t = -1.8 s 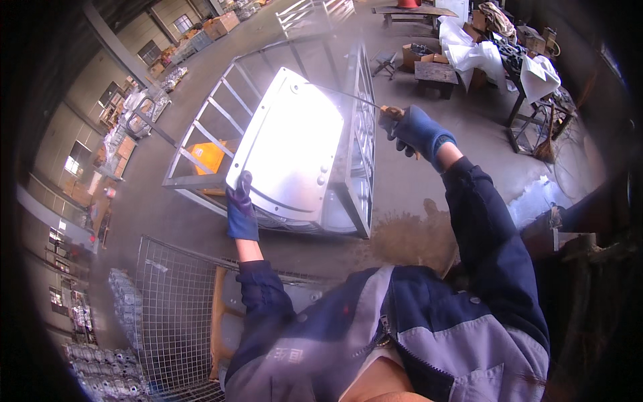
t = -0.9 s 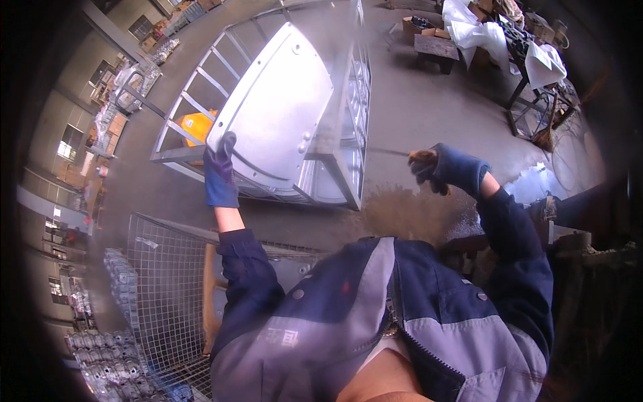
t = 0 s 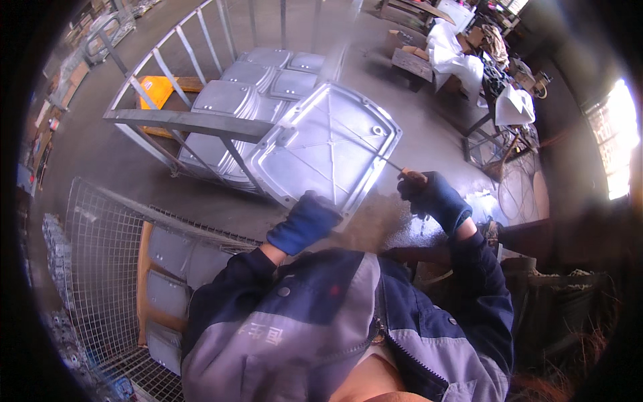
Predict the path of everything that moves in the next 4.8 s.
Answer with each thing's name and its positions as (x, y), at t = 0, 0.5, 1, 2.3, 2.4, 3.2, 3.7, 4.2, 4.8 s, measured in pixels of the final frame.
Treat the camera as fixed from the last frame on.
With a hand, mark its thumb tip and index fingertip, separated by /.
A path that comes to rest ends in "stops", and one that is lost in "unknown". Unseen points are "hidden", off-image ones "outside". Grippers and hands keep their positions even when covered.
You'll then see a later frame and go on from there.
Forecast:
air blow gun with long nozzle: (413, 177) (465, 253) (456, 208) (380, 295) (383, 298) (477, 381) outside outside (487, 367)
silver cast metal cover panel: (328, 149) (330, 145) (194, 223) (224, 321) (224, 319) hidden hidden hidden hidden
silver cast metal cover panel: hidden hidden hidden hidden hidden hidden (543, 370) (539, 359) (452, 253)
left hand: (331, 218)/(330, 221) (333, 215)/(334, 214) (147, 277)/(126, 244) (250, 342)/(246, 344) (250, 344)/(247, 346) (411, 262)/(405, 263) (525, 372)/(528, 368) (564, 339)/(567, 332) (467, 213)/(455, 179)
right hand: (406, 194)/(401, 191) (461, 258)/(459, 250) (445, 217)/(436, 209) (359, 300)/(359, 299) (363, 303)/(362, 301) (477, 370)/(488, 371) outside (462, 398)/(463, 398) (482, 369)/(491, 357)

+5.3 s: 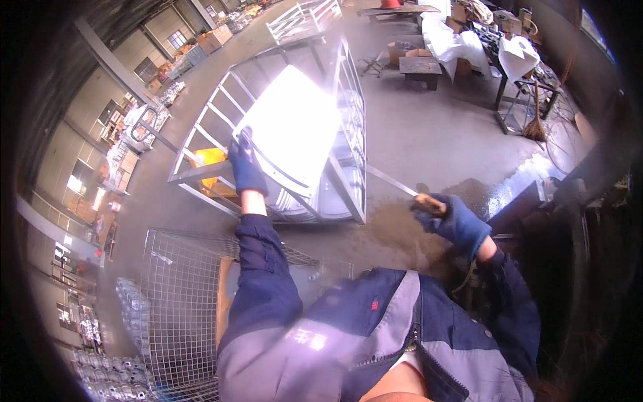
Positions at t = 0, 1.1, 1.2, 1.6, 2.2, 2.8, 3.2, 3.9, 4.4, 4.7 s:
air blow gun with long nozzle: (429, 204) (389, 135) (396, 123) (387, 146) (431, 135) (401, 149) (451, 129) (428, 136) (394, 191) (416, 198)
silver cast metal cover panel: (289, 133) (272, 120) (271, 119) (269, 124) (282, 120) (341, 152) (343, 149) (217, 207) (210, 319) (260, 296)
left hand: (242, 132)/(245, 126) (232, 132)/(236, 129) (230, 132)/(234, 128) (224, 142)/(225, 138) (263, 133)/(259, 129) (363, 198)/(362, 199) (364, 196)/(363, 199) (181, 242)/(167, 225) (178, 326)/(184, 325) (245, 319)/(247, 319)
right hand: (423, 215)/(420, 202) (382, 143)/(378, 139) (389, 149)/(384, 142) (385, 158)/(375, 152) (427, 147)/(422, 143) (397, 153)/(407, 162) (445, 137)/(455, 147) (419, 149)/(416, 149) (388, 193)/(387, 201) (410, 199)/(408, 209)

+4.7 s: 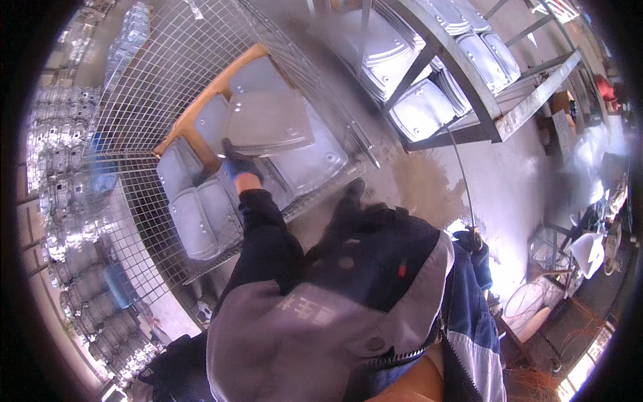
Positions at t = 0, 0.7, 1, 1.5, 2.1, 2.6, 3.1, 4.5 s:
air blow gun with long nozzle: (475, 239) (473, 281) (448, 353) outside outside outside outside outside
silver cast metal cover panel: (266, 123) (251, 177) hidden hidden hidden hidden hidden hidden
left hand: (231, 141)/(234, 137) (298, 178)/(301, 185) (335, 161)/(329, 168) (476, 352)/(474, 349) outside outside outside (422, 397)/outside
right hand: (473, 234)/(461, 231) (460, 277)/(461, 267) (442, 343)/(452, 338) outside outside outside outside outside

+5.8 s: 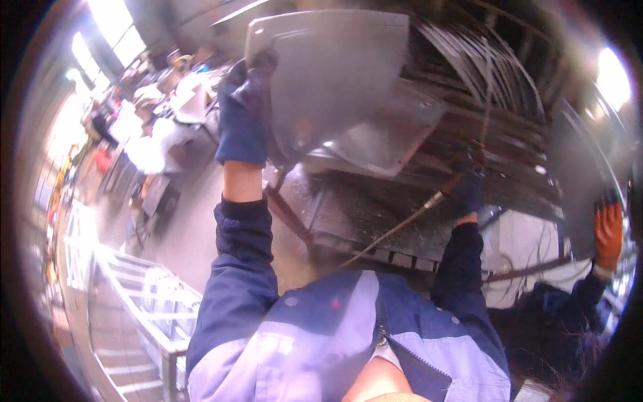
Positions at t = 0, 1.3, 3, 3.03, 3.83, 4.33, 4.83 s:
air blow gun with long nozzle: (477, 159) (170, 322) (190, 320) (183, 318) (168, 310) (246, 258) (232, 282)
silver cast metal cover panel: (323, 78) (144, 371) (187, 338) (186, 338) (187, 338) (182, 338) outside
left hand: (262, 66)/(270, 61) outside (225, 361)/(219, 357) (224, 361)/(218, 358) (227, 360)/(222, 356) (220, 358)/(208, 354) unknown
right hand: (467, 160)/(464, 150) (181, 337)/(183, 336) (198, 325)/(202, 319) (190, 323)/(195, 317) (172, 316)/(185, 311) (251, 268)/(244, 257) (242, 294)/(243, 293)

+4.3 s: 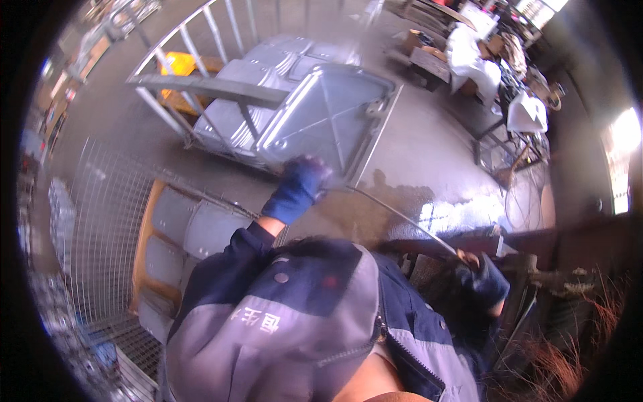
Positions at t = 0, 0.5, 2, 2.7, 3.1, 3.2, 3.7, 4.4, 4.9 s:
air blow gun with long nozzle: (467, 259) (424, 219) (388, 269) (471, 397) outside outside outside (417, 272) (365, 95)
silver cast metal cover panel: hidden hidden hidden (521, 356) (522, 351) (523, 346) (534, 380) (284, 87) (234, 74)
silver cast metal cover panel: (330, 123) (175, 175) (215, 289) hidden hidden hidden hidden hidden hidden
left hand: (322, 186)/(326, 171) (75, 233)/(69, 214) (224, 314)/(232, 309) (396, 253)/(400, 243) (490, 350)/(500, 344) (492, 348)/(498, 343) (517, 346)/(515, 344) (216, 59)/(225, 48) (182, 73)/(191, 70)
right hand: (459, 266)/(464, 252) (412, 229)/(408, 225) (372, 272)/(367, 271) (468, 388)/(481, 385) outside/(474, 397) outside/(474, 398) outside/(472, 401) (403, 274)/(396, 265) (353, 114)/(351, 108)

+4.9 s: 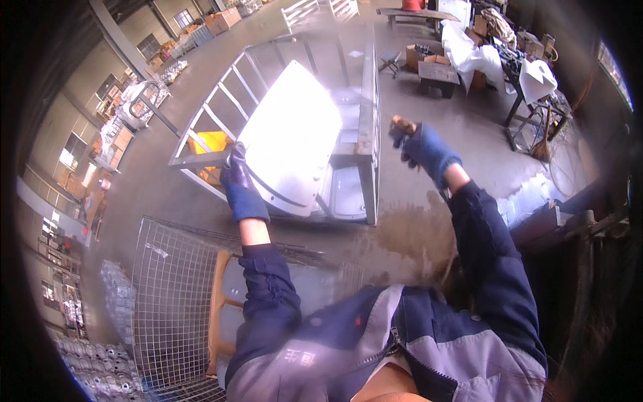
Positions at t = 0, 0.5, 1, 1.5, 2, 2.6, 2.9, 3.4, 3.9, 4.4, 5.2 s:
air blow gun with long nozzle: (403, 126) (432, 176) (414, 155) (478, 153) (472, 205) (453, 158) (493, 208) (500, 174) (429, 199) (453, 232) (555, 337)
silver cast metal cover panel: (286, 139) (287, 142) (292, 141) (327, 120) (365, 159) (361, 160) (360, 161) (308, 172) (195, 336) (251, 291) hidden
left hand: (236, 147)/(241, 143) (228, 154)/(230, 151) (233, 157)/(234, 153) (266, 161)/(269, 151) (366, 221)/(360, 216) (380, 222)/(377, 221) (386, 222)/(385, 220) (276, 173)/(271, 165) (178, 389)/(168, 375) (236, 318)/(241, 312) (359, 258)/(363, 265)
right hand: (399, 146)/(395, 141) (425, 201)/(417, 188) (416, 169)/(406, 161) (469, 161)/(466, 171) (471, 208)/(467, 208) (446, 167)/(450, 174) (490, 217)/(484, 212) (489, 180)/(481, 179) (418, 211)/(413, 208) (438, 242)/(435, 240) (549, 332)/(556, 320)

